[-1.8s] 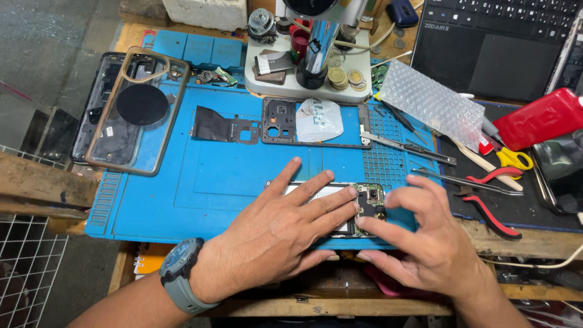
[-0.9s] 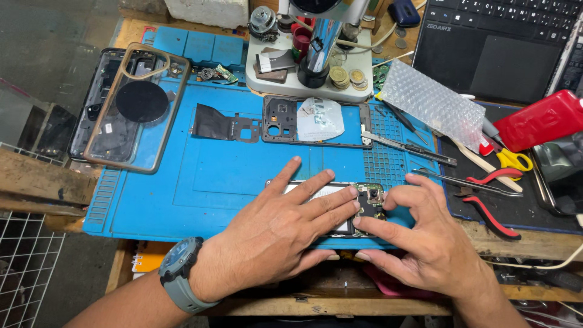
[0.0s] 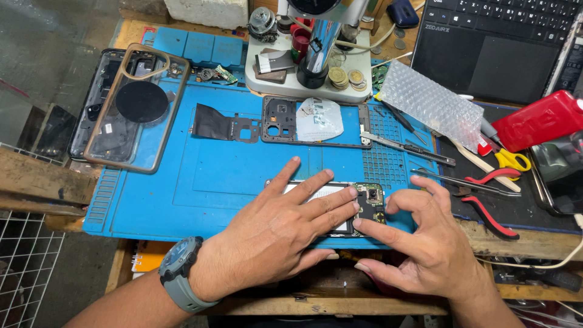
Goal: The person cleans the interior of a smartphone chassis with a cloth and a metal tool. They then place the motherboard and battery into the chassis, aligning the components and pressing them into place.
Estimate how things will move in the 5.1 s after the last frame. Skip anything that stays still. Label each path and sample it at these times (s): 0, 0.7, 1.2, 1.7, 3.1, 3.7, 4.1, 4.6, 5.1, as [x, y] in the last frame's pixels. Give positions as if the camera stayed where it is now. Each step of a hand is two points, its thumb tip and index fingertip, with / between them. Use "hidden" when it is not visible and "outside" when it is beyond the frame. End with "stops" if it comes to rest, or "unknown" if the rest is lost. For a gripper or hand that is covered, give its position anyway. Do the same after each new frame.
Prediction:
left hand: [330, 257]/[355, 206] [329, 257]/[357, 201] [329, 257]/[358, 211] [330, 257]/[357, 214] [340, 244]/[348, 187] [339, 244]/[343, 198] [340, 243]/[351, 201] stops
right hand: [363, 269]/[362, 227] [361, 266]/[361, 222] [362, 267]/[372, 219] [360, 268]/[369, 219] [358, 265]/[363, 223] [360, 264]/[363, 226] [360, 262]/[362, 225] [358, 259]/[372, 218] [358, 263]/[360, 229]

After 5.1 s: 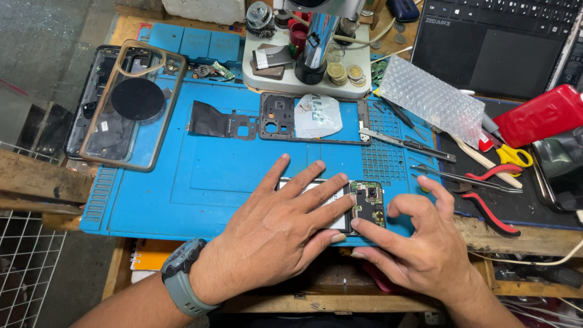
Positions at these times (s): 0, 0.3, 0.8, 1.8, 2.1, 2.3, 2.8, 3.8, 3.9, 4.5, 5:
left hand: [336, 238]/[350, 198] [336, 239]/[350, 197] [336, 239]/[349, 198] [331, 242]/[349, 210] [329, 244]/[347, 211] [328, 245]/[350, 212] [335, 241]/[351, 212] [333, 238]/[336, 186] [333, 239]/[336, 188] [334, 245]/[341, 186] [337, 244]/[352, 208]
right hand: [357, 258]/[359, 224] [359, 258]/[360, 222] [360, 255]/[359, 222] [354, 263]/[368, 219] [354, 269]/[364, 222] [352, 271]/[363, 222] [351, 267]/[362, 220] [357, 255]/[359, 223] [357, 255]/[359, 223] [363, 252]/[380, 218] [359, 258]/[371, 223]

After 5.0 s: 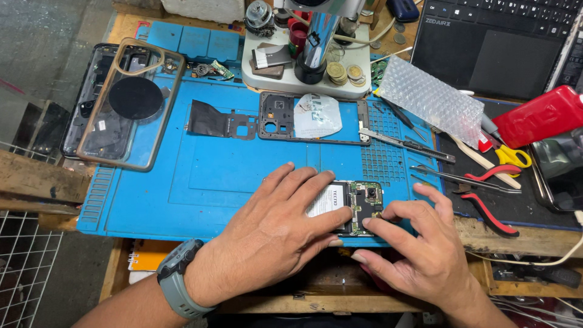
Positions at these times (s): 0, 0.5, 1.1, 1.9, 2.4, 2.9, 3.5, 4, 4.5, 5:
left hand: [336, 245]/[351, 208] [334, 244]/[350, 212] [331, 242]/[342, 178] [329, 255]/[338, 182] [336, 249]/[344, 176] [327, 252]/[347, 221] [329, 252]/[343, 218] [329, 254]/[336, 212] [323, 253]/[343, 219] [323, 251]/[340, 215]
right hand: [358, 259]/[370, 223] [350, 270]/[362, 224] [364, 267]/[395, 211] [373, 247]/[380, 208] [380, 244]/[393, 205] [384, 227]/[374, 211] [366, 234]/[355, 224] [366, 233]/[354, 222] [370, 232]/[362, 221] [366, 229]/[352, 225]

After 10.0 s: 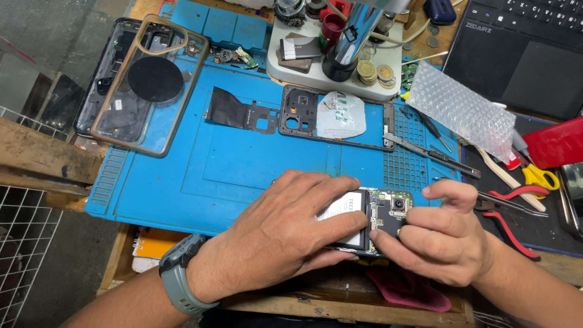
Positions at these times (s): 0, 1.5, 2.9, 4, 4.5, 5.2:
left hand: [345, 260]/[363, 220] [346, 260]/[368, 221] [345, 260]/[367, 220] [346, 266]/[364, 209] [350, 260]/[367, 196] [349, 255]/[370, 208]
right hand: [385, 238]/[375, 239] [380, 246]/[384, 224] [385, 242]/[377, 232] [398, 262]/[413, 216] [375, 251]/[383, 219] [385, 194]/[387, 194]

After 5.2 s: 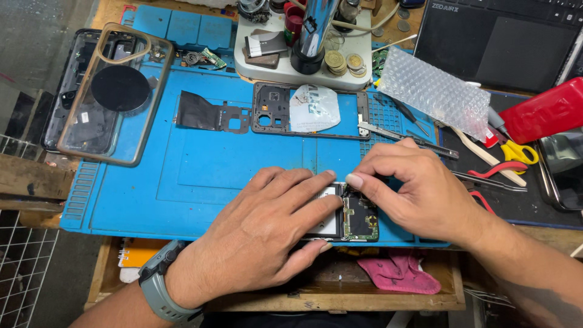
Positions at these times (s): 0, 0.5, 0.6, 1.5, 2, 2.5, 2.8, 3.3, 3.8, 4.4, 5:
left hand: [321, 248]/[337, 200] [318, 249]/[339, 182] [317, 249]/[338, 180] [322, 247]/[341, 199] [320, 251]/[341, 216] [321, 252]/[340, 218] [323, 250]/[332, 192] [320, 246]/[338, 194] [319, 244]/[338, 200] [317, 246]/[342, 205] [317, 246]/[337, 209]
right hand: [354, 184]/[357, 185] [349, 173]/[356, 189] [349, 171]/[354, 190] [357, 228]/[355, 212] [357, 254]/[362, 228] [347, 259]/[352, 225] [344, 261]/[351, 227] [343, 255]/[364, 227] [347, 258]/[351, 231] [346, 251]/[349, 230] [350, 257]/[353, 233]

